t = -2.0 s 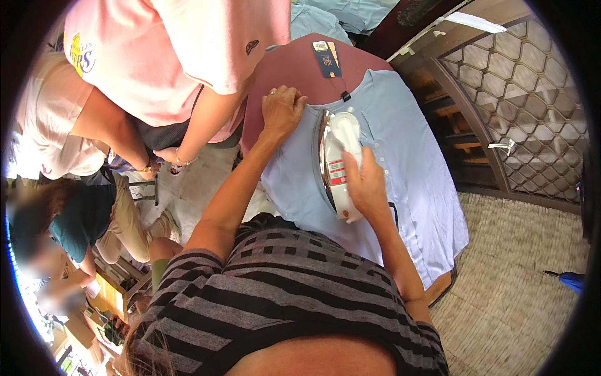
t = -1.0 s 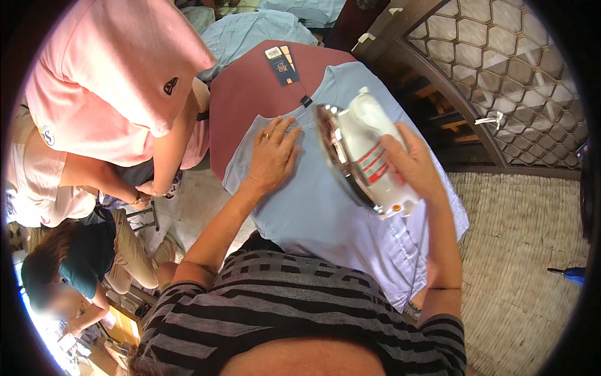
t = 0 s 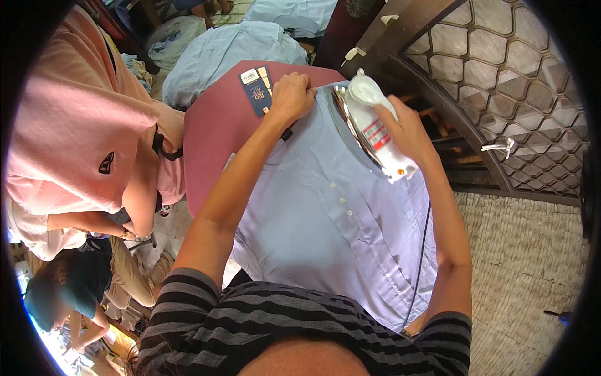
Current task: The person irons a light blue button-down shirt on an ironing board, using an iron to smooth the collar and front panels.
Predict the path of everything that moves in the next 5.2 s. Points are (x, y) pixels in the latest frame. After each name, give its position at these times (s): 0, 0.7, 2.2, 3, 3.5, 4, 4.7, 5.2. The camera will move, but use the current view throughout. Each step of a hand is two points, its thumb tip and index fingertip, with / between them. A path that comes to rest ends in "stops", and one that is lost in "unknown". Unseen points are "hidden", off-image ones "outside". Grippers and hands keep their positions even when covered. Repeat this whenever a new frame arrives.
white clothes iron: (373, 128) (371, 114) (337, 130) (337, 128) (337, 137) (389, 160) (342, 277) (328, 277)
left hand: (314, 90)/(307, 88) (311, 89)/(304, 85) (353, 222)/(361, 214) (332, 191)/(335, 183) (330, 201)/(336, 186) (299, 185)/(306, 168) (301, 161)/(295, 152) (298, 158)/(300, 157)
right hand: (377, 108)/(384, 113) (373, 91)/(376, 96) (335, 115)/(335, 109) (337, 117)/(337, 108) (342, 128)/(347, 121) (393, 137)/(396, 143) (352, 278)/(349, 276) (333, 288)/(341, 284)

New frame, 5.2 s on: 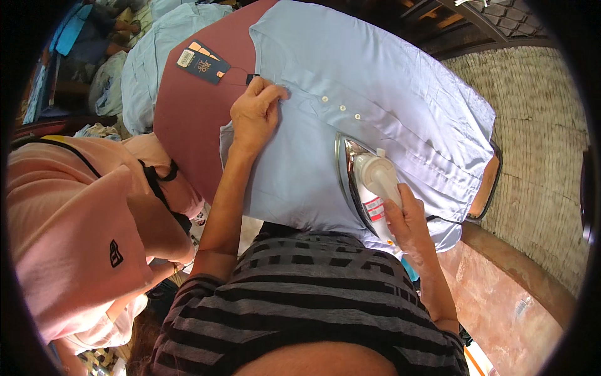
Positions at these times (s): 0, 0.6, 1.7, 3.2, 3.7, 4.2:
white clothes iron: (373, 193) (358, 167) (310, 125) (446, 240) (491, 215) (495, 200)
left hand: (279, 95)/(280, 93) (280, 95)/(279, 86) (277, 89)/(279, 81) (282, 98)/(287, 81) (296, 122)/(306, 112) (302, 133)/(308, 125)
right hand: (383, 202)/(388, 194) (364, 179)/(372, 180) (334, 153)/(343, 150) (457, 221)/(447, 227) (501, 197)/(493, 202) (481, 176)/(494, 171)

